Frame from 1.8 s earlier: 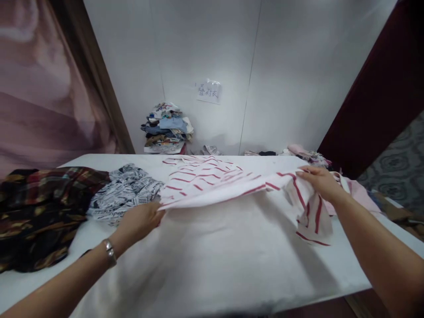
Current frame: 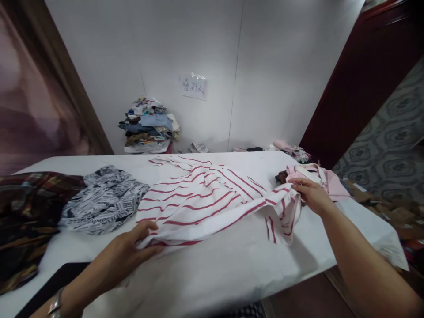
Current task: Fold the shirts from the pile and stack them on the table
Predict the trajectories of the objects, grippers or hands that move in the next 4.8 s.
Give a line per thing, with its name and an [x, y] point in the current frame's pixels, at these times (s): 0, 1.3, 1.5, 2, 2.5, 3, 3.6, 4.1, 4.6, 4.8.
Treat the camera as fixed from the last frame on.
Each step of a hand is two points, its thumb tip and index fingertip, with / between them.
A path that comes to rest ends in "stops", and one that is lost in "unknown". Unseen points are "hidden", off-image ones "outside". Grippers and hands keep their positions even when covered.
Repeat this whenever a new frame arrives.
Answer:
white shirt with red stripes: [212, 203] [213, 164] [209, 174] [204, 191] [201, 187] [202, 193] [199, 196] [202, 196] [214, 201] [209, 202]
left hand: [158, 247]/[159, 234] [150, 102]/[154, 108] [181, 131]/[177, 135] [173, 208]/[168, 216] [189, 216]/[187, 223] [207, 214]/[211, 214] [179, 240]/[179, 241] [170, 208]/[169, 204] unknown
right hand: [291, 186]/[290, 181] [278, 96]/[305, 67] [252, 123]/[263, 106] [246, 205]/[246, 209] [217, 221]/[222, 206] [206, 247]/[211, 215] [217, 231]/[213, 226] [243, 196]/[249, 189] [273, 192]/[275, 186] [266, 200]/[270, 192]

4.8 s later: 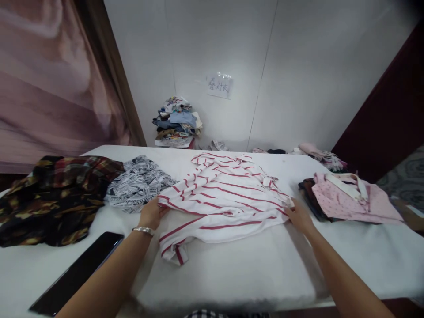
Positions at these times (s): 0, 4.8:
right hand: [285, 207]/[291, 199] [344, 244]/[350, 235]

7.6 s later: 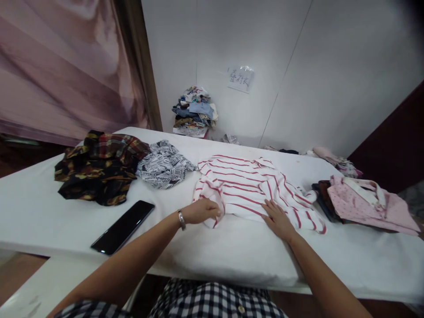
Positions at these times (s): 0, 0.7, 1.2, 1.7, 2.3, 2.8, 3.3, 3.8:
white shirt with red stripes: [248, 189] [250, 189] [253, 189] [249, 188] [250, 190] [246, 190] [244, 188] [235, 186]
left hand: [217, 204]/[215, 210] [210, 208]/[218, 200] [225, 184]/[224, 180] [192, 175]/[189, 173] [210, 201]/[204, 204] [201, 174]/[201, 175] [206, 194]/[196, 189] [175, 178]/[176, 179]

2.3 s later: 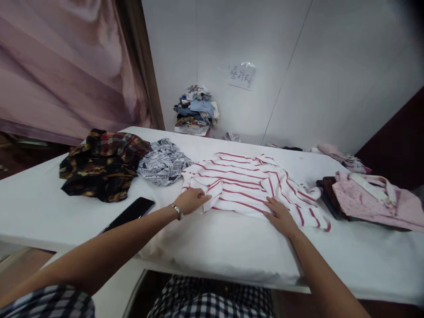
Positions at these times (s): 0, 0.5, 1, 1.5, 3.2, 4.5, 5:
white shirt with red stripes: [250, 186] [247, 186] [245, 185] [236, 183] stops
left hand: [210, 197]/[204, 200] [202, 170]/[201, 172] [206, 190]/[196, 185] [176, 175]/[177, 176] [201, 191]/[201, 181] [272, 190]/[265, 188] [244, 164]/[246, 168]
right hand: [264, 212]/[263, 202] [264, 212]/[263, 202] [264, 212]/[263, 202] [264, 211]/[262, 201] [285, 164]/[286, 170] [253, 222]/[250, 207] [253, 221]/[252, 203]

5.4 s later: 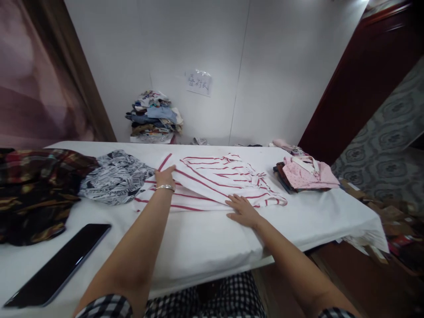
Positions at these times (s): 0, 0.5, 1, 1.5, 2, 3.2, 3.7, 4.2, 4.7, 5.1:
white shirt with red stripes: [206, 185] [207, 185] [205, 184] [210, 185] [215, 198] [213, 201] [214, 197] [222, 199] [217, 205] [215, 207]
right hand: [227, 216]/[225, 202] [232, 212]/[229, 200] [271, 204]/[271, 196] [274, 199]/[277, 194] [290, 208]/[286, 203] [252, 147]/[251, 151] [245, 145]/[247, 148] [263, 154]/[266, 160] [274, 172]/[276, 176] [283, 196]/[278, 191]

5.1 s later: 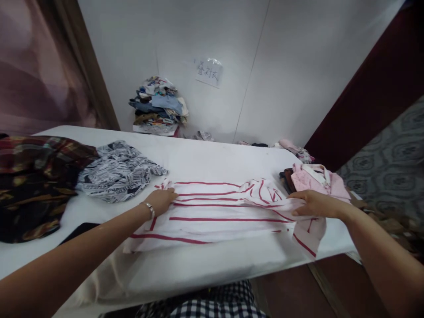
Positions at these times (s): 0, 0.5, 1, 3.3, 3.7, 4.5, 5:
white shirt with red stripes: [219, 214] [213, 215] [216, 213] [208, 214] [209, 214] [213, 213] [213, 213]
left hand: [169, 198]/[175, 201] [163, 202]/[174, 197] [234, 198]/[236, 189] unknown
right hand: [294, 212]/[287, 204] [290, 229]/[282, 224] [230, 186]/[219, 184] [268, 184]/[265, 185] [259, 187]/[256, 183] [251, 191]/[252, 184] [252, 194]/[253, 187]

